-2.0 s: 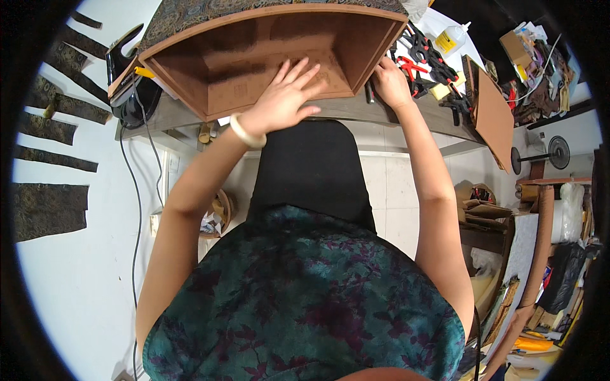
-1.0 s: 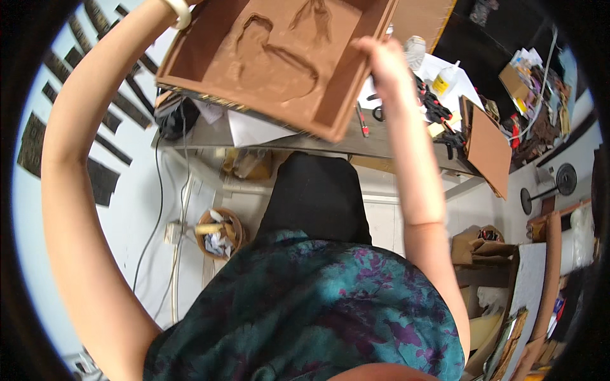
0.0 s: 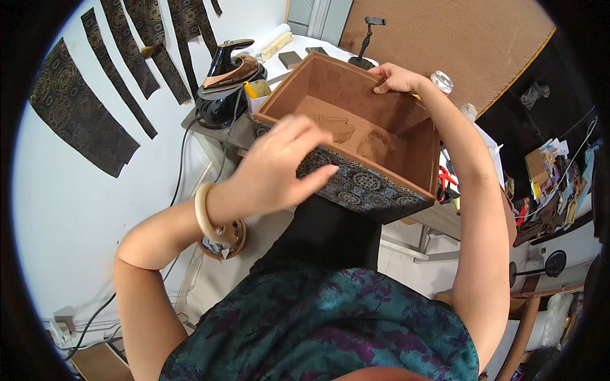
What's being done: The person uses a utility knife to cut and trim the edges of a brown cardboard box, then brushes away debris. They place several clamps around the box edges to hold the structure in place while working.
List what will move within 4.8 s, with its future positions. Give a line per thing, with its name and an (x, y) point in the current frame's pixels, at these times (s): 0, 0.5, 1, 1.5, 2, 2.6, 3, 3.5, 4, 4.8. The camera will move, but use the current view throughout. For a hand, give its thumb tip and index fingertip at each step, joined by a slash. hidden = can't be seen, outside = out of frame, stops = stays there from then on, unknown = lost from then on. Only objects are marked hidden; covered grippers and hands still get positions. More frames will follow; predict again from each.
brown box with patterned fabric exterior: (351, 138) (348, 138) (349, 138) (346, 137) (348, 131) (361, 122) (356, 116) (356, 116) (357, 117) (361, 104)
left hand: (330, 177)/(326, 149) (325, 159)/(308, 139) (327, 161)/(312, 139) (326, 160)/(312, 140) (330, 149)/(312, 131) (347, 121)/(330, 105) (318, 51)/(316, 40) (300, 47)/(296, 51) (290, 110)/(286, 101) (297, 98)/(288, 93)
right hand: (373, 88)/(359, 77) (335, 60)/(336, 55) (339, 61)/(341, 57) (338, 61)/(340, 58) (358, 45)/(366, 49) (469, 179)/(464, 180) (446, 116)/(450, 107) (439, 114)/(438, 119) (415, 152)/(419, 150) (330, 58)/(333, 56)

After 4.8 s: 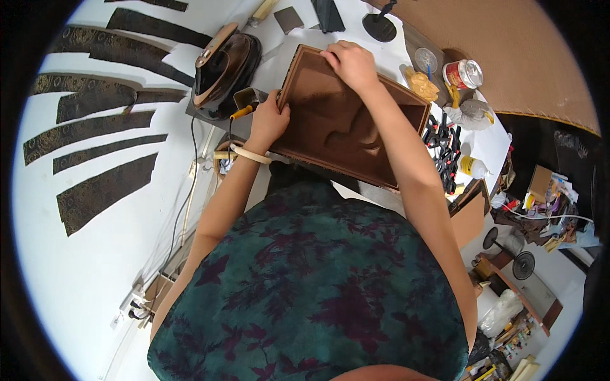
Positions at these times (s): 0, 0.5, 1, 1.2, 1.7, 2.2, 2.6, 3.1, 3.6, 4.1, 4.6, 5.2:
black spring clamp with red tips: hidden hidden hidden hidden hidden hidden hidden (441, 130) (444, 148) (434, 97) (431, 94) (429, 95)
left hand: (287, 106)/(279, 94) (289, 105)/(283, 94) (287, 106)/(282, 95) (287, 105)/(282, 95) (343, 59)/(342, 49) (335, 59)/(339, 55) (323, 57)/(337, 54) (359, 66)/(358, 57) (431, 145)/(435, 143) (388, 118)/(392, 120) stops
right hand: (327, 56)/(332, 50) (332, 58)/(334, 52) (340, 60)/(342, 57) (329, 56)/(336, 53) (420, 98)/(426, 96) (443, 113)/(444, 112) (437, 174)/(437, 173) (426, 132)/(444, 137) (446, 155)/(467, 129) (453, 92)/(446, 99) (449, 96)/(444, 87) (428, 128)/(440, 120)

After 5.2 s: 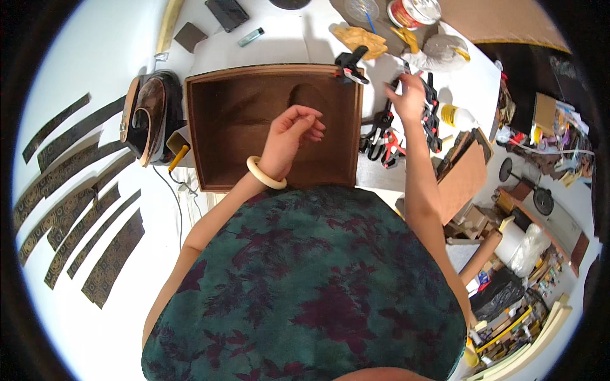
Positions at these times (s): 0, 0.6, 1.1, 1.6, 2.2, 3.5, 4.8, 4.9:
black spring clamp with red tips: (400, 84) (323, 93) (305, 64) (300, 61) stops
black spring clamp with red tips: hidden hidden hidden (400, 112) (334, 139) (255, 64) stops
black spring clamp with red label: hidden hidden hidden hidden hidden hidden (256, 127) (230, 112)
left hand: (310, 117)/(319, 115) (295, 101)/(309, 94) (286, 113)/(299, 110) (290, 114)/(301, 112) (325, 137)/(336, 123) (256, 119)/(267, 113) (244, 131)/(260, 116) (225, 127)/(238, 113)
right hand: (386, 88)/(398, 75) (348, 71)/(333, 61) (320, 42)/(310, 44) (377, 111)/(398, 110) (327, 150)/(334, 128) (259, 87)/(266, 56) (251, 138)/(259, 75) (237, 91)/(222, 71)

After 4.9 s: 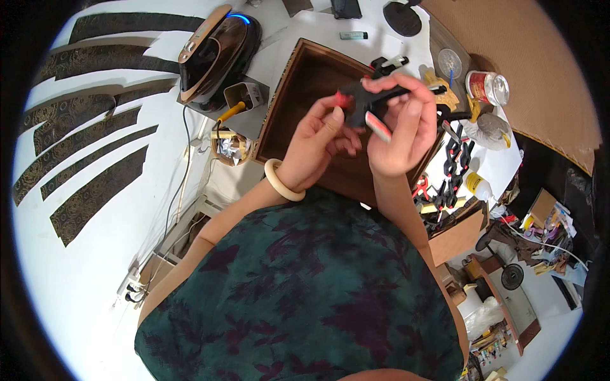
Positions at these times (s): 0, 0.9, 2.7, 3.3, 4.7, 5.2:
black spring clamp with red label: (367, 105) (335, 43) (335, 43) (335, 43) hidden hidden
black spring clamp: hidden hidden hidden hidden (358, 243) (361, 211)
left hand: (338, 111)/(350, 104) (309, 123)/(318, 112) (351, 211)/(357, 213) (353, 214)/(360, 214) (350, 234)/(360, 222) (334, 212)/(341, 206)
right hand: (418, 103)/(401, 71) (361, 61)/(366, 38) (410, 223)/(406, 219) (421, 203)/(423, 206) (382, 276)/(380, 229) (387, 221)/(369, 217)

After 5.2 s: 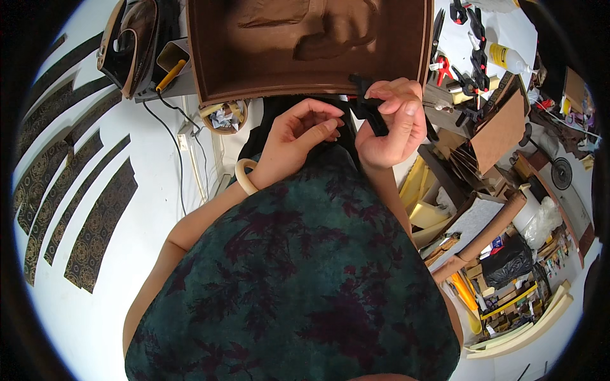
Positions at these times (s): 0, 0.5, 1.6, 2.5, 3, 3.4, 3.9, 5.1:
black spring clamp: (368, 107) (364, 105) (386, 122) (362, 103) stops
black spring clamp with red and white label: hidden hidden hidden (471, 81) (462, 83) (512, 141) (322, 167) (311, 108)
left hand: (332, 124)/(339, 113) (333, 116)/(341, 110) (344, 122)/(356, 110) (324, 118)/(337, 115) (327, 113)/(342, 109) (361, 154)/(380, 153) (306, 162)/(326, 140) (282, 129)/(294, 126)
right hand: (409, 104)/(380, 110) (405, 106)/(380, 100) (467, 145)/(421, 143) (511, 135)/(501, 111) (456, 97)/(465, 76) (507, 136)/(529, 128) (349, 248)/(319, 118) (506, 153)/(519, 154)

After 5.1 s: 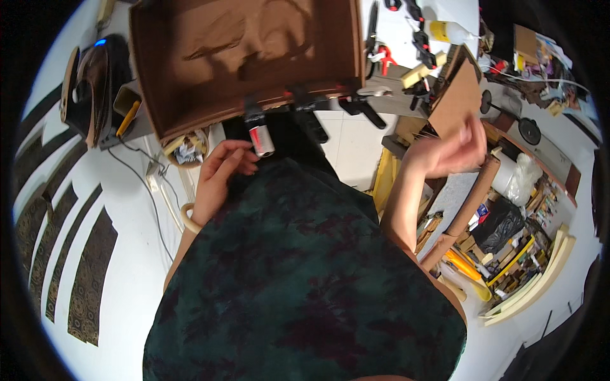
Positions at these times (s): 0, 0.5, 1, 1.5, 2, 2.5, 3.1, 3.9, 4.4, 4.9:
black spring clamp with white-wrapped handle: hidden (428, 96) (278, 201) (199, 144) stops
black spring clamp with red tips: hidden hidden hidden hidden hidden (430, 56) (420, 62) (452, 78) outside outside
left hand: (236, 151)/(248, 146) (262, 162)/(273, 154) (241, 209)/(261, 180) (198, 180)/(209, 161) (189, 185)/(200, 166) (172, 236)/(199, 197) (422, 188)/(433, 143) (434, 96)/(423, 60) (352, 106)/(347, 79) (327, 128)/(328, 100)
right hand: (462, 125)/(475, 122) (436, 95)/(440, 93) (297, 298)/(313, 213) (223, 136)/(215, 146) (203, 141)/(199, 110) (447, 117)/(446, 115) (421, 73)/(432, 62) (554, 92)/(529, 97) outside outside

